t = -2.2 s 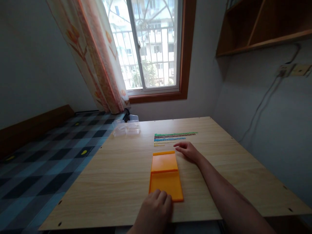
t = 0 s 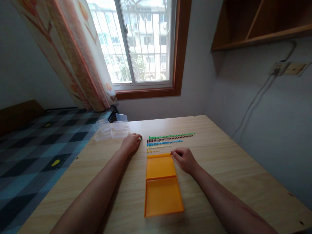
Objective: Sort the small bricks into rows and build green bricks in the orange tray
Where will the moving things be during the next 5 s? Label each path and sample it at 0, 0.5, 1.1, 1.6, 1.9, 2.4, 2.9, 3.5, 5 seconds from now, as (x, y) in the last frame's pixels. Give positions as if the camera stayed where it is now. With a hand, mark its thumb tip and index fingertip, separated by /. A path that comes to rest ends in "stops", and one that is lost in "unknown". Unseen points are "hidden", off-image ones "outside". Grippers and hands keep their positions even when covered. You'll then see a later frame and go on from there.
small green brick: (141, 138) hidden hidden (159, 191) (159, 191) (156, 189) (152, 187) (150, 187) (150, 185)
left hand: (140, 140)/(142, 138) (134, 149)/(134, 149) (157, 192)/(157, 194) (144, 176)/(149, 174) (145, 179)/(153, 178) (148, 182)/(152, 183) (149, 181)/(151, 183) (149, 180)/(151, 182) (150, 188)/(153, 179)
right hand: (172, 152)/(172, 158) (172, 152)/(172, 157) (169, 156)/(171, 163) (165, 186)/(161, 188) (164, 193)/(161, 195) (156, 186)/(160, 190) (157, 185)/(162, 188) (153, 187)/(158, 189) (159, 187)/(161, 191)

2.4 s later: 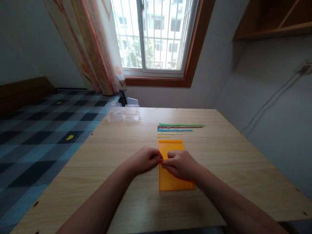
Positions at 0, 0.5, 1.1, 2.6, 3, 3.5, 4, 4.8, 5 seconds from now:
small green brick: (166, 168) (162, 166) (160, 165) stops
left hand: (159, 161)/(162, 163) (159, 160)/(161, 162) (159, 160)/(161, 161) (160, 166)/(163, 159) (160, 166)/(163, 158) (161, 166)/(163, 158) (161, 153)/(159, 160) (157, 147)/(157, 153) (157, 147)/(156, 154)
right hand: (166, 165)/(169, 169) (167, 164)/(171, 168) (163, 166)/(167, 168) (169, 166)/(170, 170) (168, 166)/(171, 170) (168, 167)/(170, 170) (172, 147)/(171, 148) (160, 124)/(160, 123) (159, 121)/(158, 120)

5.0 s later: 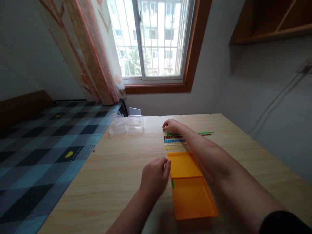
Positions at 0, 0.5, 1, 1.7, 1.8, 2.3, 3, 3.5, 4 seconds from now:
small green brick: (164, 130) (167, 127) (185, 188) (176, 184) (177, 183) (177, 184) (182, 190) (180, 187) (176, 184)
left hand: (168, 162)/(167, 170) (168, 163)/(165, 172) (171, 168)/(171, 172) (172, 175)/(174, 176) (172, 176)/(174, 176) (172, 176)/(175, 176) (172, 176)/(175, 176) (172, 181)/(176, 176) (173, 189)/(175, 175)
right hand: (164, 130)/(163, 129) (169, 128)/(166, 128) (189, 186)/(190, 189) (183, 185)/(180, 185) (183, 184)/(179, 184) (184, 185)/(180, 186) (185, 186)/(186, 190) (184, 186)/(186, 190) (182, 186)/(180, 187)

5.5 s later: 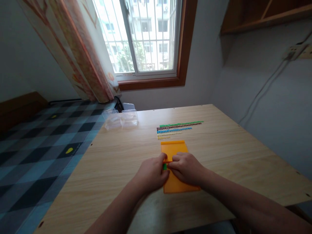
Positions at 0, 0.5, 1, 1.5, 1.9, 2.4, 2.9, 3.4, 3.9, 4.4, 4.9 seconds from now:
small green brick: hidden (159, 126) (160, 126) (157, 124) (157, 120) (174, 165) (171, 166) (168, 166) stops
left hand: (166, 170)/(166, 163) (161, 152)/(160, 156) (155, 147)/(155, 155) (156, 147)/(155, 156) (158, 149)/(155, 157) (162, 156)/(162, 157) (162, 161)/(166, 162) (163, 162)/(166, 162) (163, 162)/(166, 162) (162, 156)/(163, 160) (160, 152)/(154, 159)
right hand: (171, 169)/(173, 171) (173, 135)/(169, 136) (161, 125)/(160, 125) (159, 125)/(157, 124) (158, 121)/(157, 122) (178, 165)/(176, 167) (173, 169)/(176, 173) (173, 168)/(175, 171) (172, 168)/(172, 170) (179, 151)/(176, 151) (180, 145)/(177, 146)

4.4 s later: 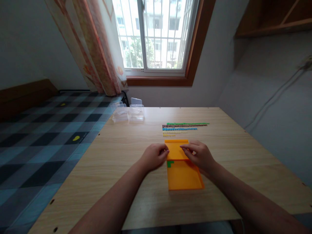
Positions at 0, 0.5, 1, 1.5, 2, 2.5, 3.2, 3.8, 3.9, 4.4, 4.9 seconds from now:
small green brick: hidden hidden (167, 124) (167, 124) (164, 122) (169, 127) (176, 170) (173, 164) stops
left hand: (167, 152)/(168, 156) (165, 147)/(159, 154) (163, 145)/(157, 153) (163, 146)/(157, 153) (163, 146)/(157, 153) (164, 147)/(158, 153) (168, 153)/(159, 157) stops
right hand: (185, 149)/(181, 149) (185, 143)/(182, 143) (179, 125)/(177, 126) (169, 123)/(167, 123) (164, 121)/(166, 121) (169, 129)/(171, 131) (181, 168)/(182, 170) (178, 166)/(178, 169) (177, 166)/(178, 169) (182, 159)/(181, 163) (178, 127)/(176, 128)

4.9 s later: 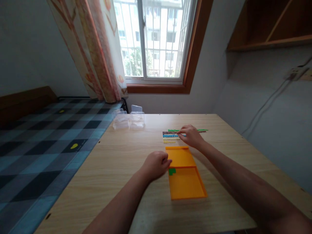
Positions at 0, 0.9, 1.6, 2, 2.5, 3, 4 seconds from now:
small green brick: (169, 131) (168, 130) (168, 128) (181, 181) (177, 178) (174, 174) (174, 174)
right hand: (178, 134)/(177, 135) (168, 129)/(169, 129) (169, 128)/(170, 129) (183, 180)/(183, 183) (180, 179)/(182, 183) (180, 175)/(177, 178) (184, 158)/(183, 161)

